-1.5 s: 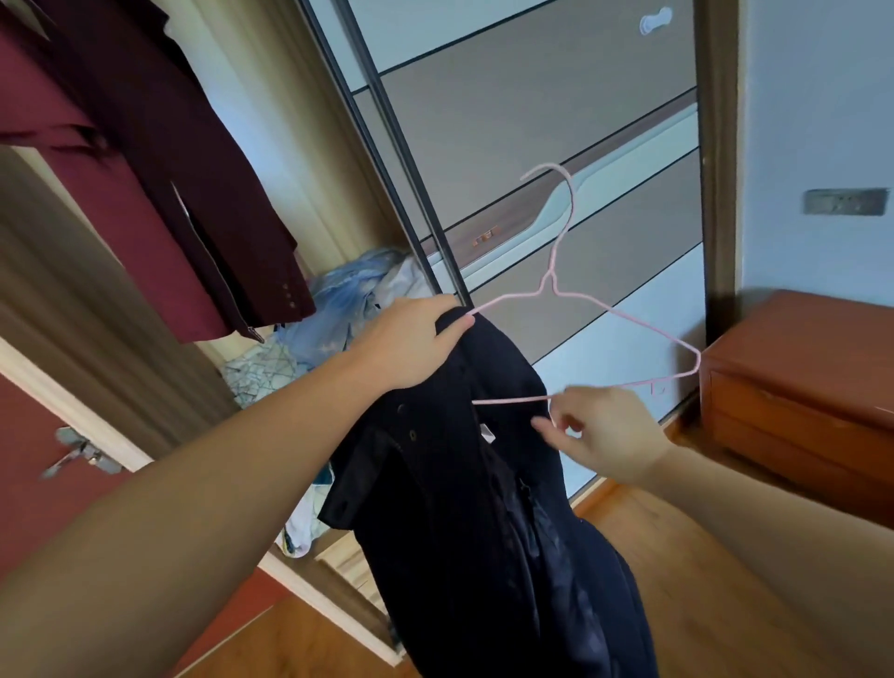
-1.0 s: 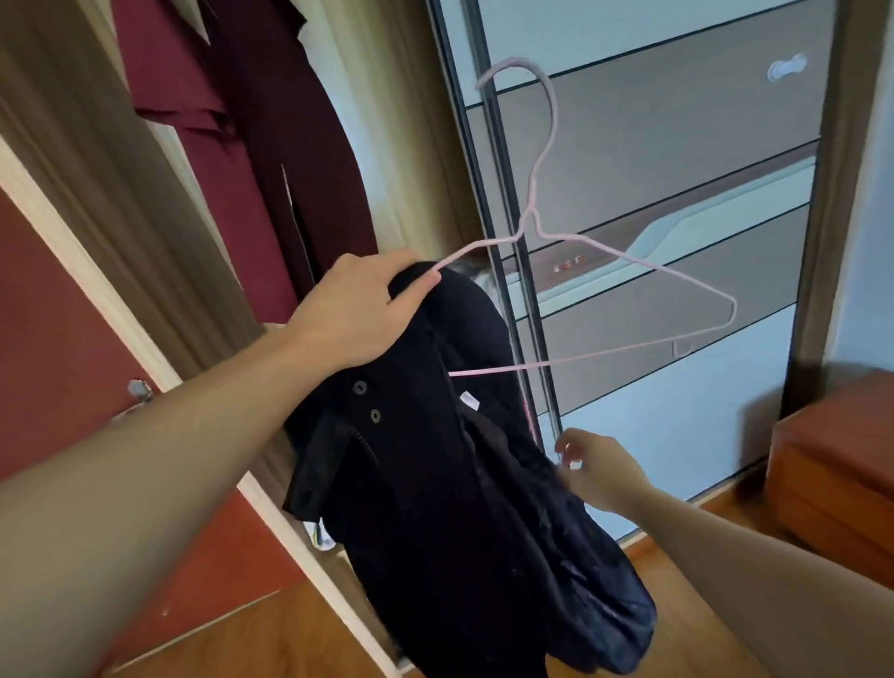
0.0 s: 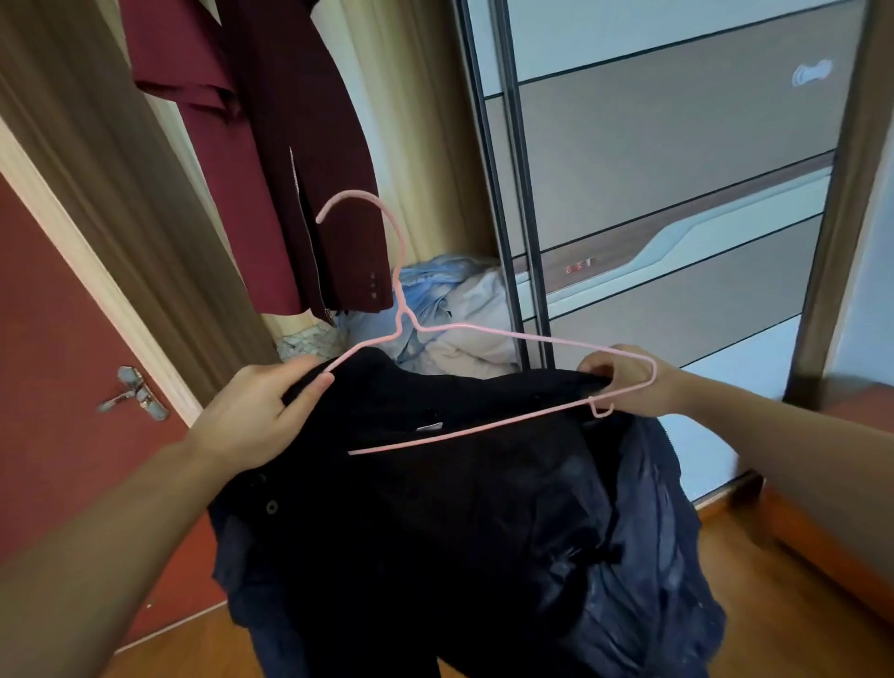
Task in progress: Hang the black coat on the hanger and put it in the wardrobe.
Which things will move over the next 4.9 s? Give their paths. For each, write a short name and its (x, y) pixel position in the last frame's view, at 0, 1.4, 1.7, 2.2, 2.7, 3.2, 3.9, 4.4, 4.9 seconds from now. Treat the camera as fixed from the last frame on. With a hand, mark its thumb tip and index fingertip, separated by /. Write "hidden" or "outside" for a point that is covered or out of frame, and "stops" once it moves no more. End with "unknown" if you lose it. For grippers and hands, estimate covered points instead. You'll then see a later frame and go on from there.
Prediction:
black coat: (468, 524) (529, 433) (536, 442) (519, 449) (516, 473) (569, 488) (536, 373) (486, 119) (410, 76)
pink wire hanger: (408, 330) (489, 205) (527, 212) (511, 222) (504, 265) (503, 260) (467, 135) outside outside
left hand: (328, 373)/(331, 377) (397, 254)/(379, 261) (437, 259)/(415, 264) (405, 263)/(400, 268) (362, 332)/(373, 310) (460, 287)/(463, 264) (434, 155)/(447, 149) outside outside
right hand: (595, 404)/(593, 400) (644, 219)/(611, 201) (607, 219)/(581, 195) (528, 255)/(547, 229) (475, 267)/(476, 299) (476, 278)/(481, 310) (585, 254)/(591, 298) outside outside

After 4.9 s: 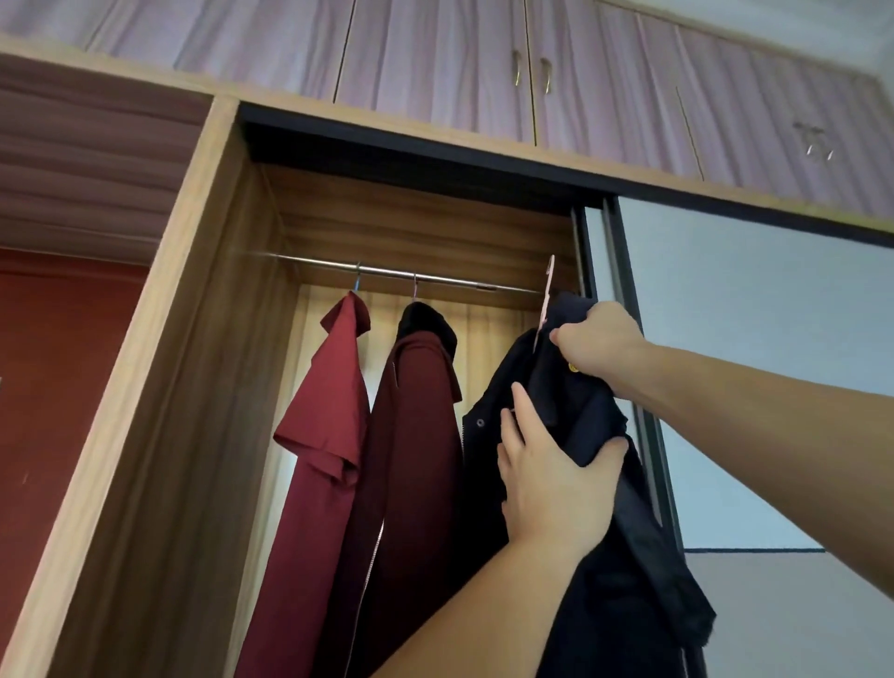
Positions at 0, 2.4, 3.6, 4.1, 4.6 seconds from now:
black coat: (601, 559) (537, 433) (531, 496) (519, 535) (532, 564)
pink wire hanger: (542, 319) (502, 331) hidden hidden hidden
left hand: (624, 430)/(516, 371) (538, 380)/(510, 364) (557, 436)/(503, 391) (565, 609)/(512, 538) outside
right hand: (557, 331)/(562, 332) (515, 336)/(519, 330) unknown

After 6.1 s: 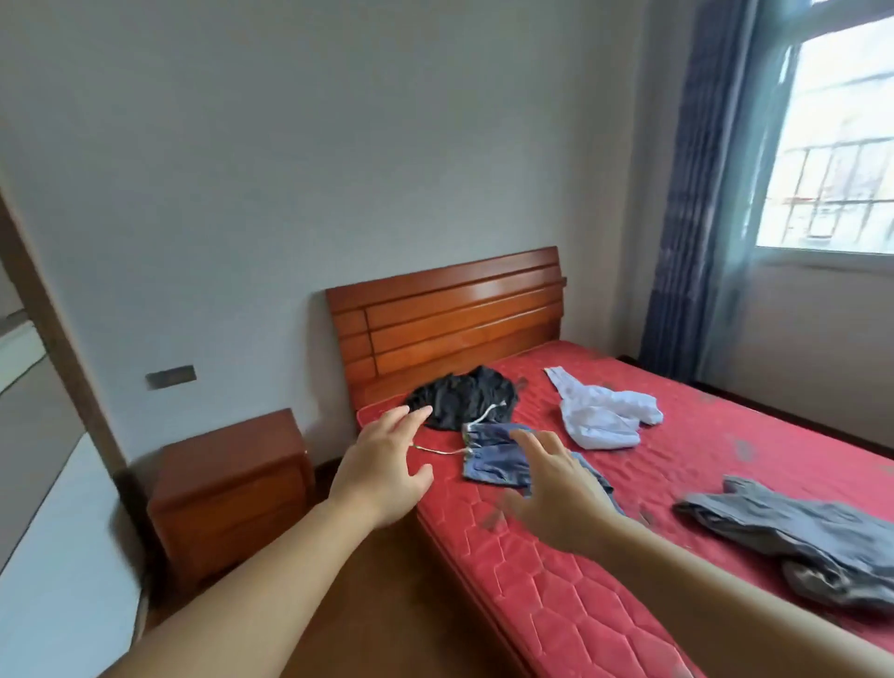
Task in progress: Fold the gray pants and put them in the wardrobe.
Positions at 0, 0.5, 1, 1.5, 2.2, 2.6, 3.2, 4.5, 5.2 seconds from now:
gray pants: (796, 538) (796, 538) (796, 538) (796, 538) (796, 538) (796, 538) (796, 538) outside outside
left hand: (432, 456)/(427, 397) (738, 626)/(743, 539) outside outside outside outside outside/(893, 544) outside outside
right hand: (501, 486)/(509, 425) outside outside unknown

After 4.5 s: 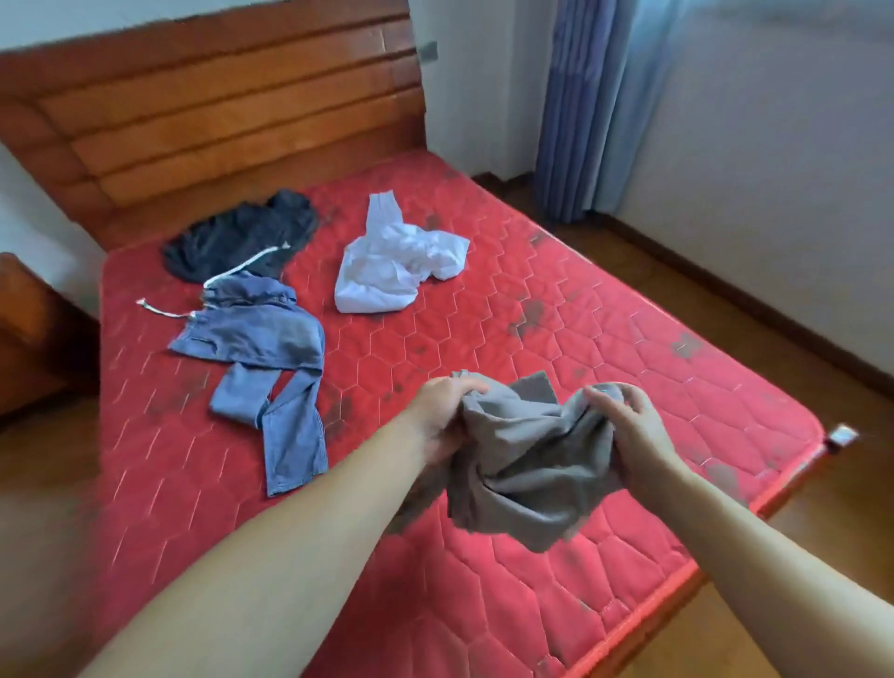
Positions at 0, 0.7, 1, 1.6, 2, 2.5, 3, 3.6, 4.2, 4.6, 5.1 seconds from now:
gray pants: (528, 459) (425, 561) outside outside outside outside outside outside outside outside outside
left hand: (498, 392)/(494, 384) outside/(178, 643) unknown

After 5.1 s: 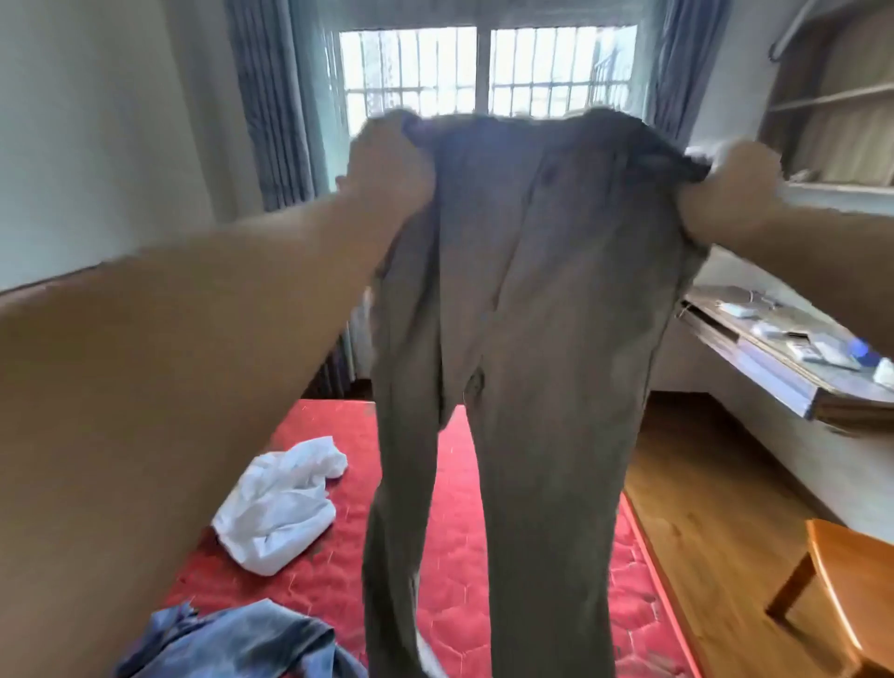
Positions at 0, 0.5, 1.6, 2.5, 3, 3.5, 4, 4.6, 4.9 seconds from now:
gray pants: (524, 343) (502, 428) outside outside (426, 589) (429, 613) outside outside outside
left hand: (412, 146)/(431, 140) (408, 364)/(432, 350) outside (421, 636)/(411, 605) (418, 645)/(412, 606) (416, 636)/(409, 607) (378, 652)/(398, 665) outside outside
right hand: (685, 181)/(682, 189) (660, 429)/(643, 407) outside outside/(476, 658) (430, 516)/(439, 524) (442, 495)/(438, 492) outside outside outside

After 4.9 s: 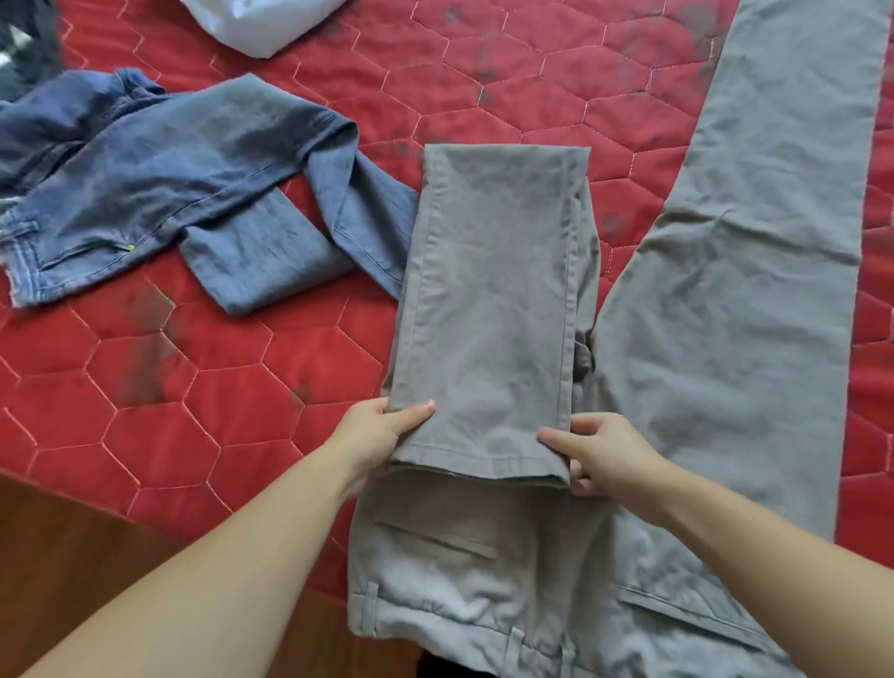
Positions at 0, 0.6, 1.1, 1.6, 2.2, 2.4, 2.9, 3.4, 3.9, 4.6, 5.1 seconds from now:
gray pants: (594, 384) (585, 413) (600, 413) (600, 413) (600, 413) (600, 413) (698, 271) (615, 395) (574, 419) (556, 378) (547, 380)
left hand: (436, 407)/(438, 411) (390, 548)/(385, 567) (426, 549)/(396, 515) (671, 357)/(662, 294) (717, 154)/(716, 115) (705, 161)/(712, 118) (708, 159)/(711, 121) (698, 137)/(670, 137) (664, 220)/(647, 274) (660, 522)/(638, 505) (608, 644)/(599, 654)
right hand: (538, 432)/(534, 443) (505, 592)/(501, 608) (558, 577)/(576, 599) (697, 383)/(704, 345) (783, 121)/(791, 96) (806, 69)/(836, 37) (818, 19)/(822, 29) (774, 278)/(773, 278) (751, 406)/(726, 396) (816, 624)/outside outside

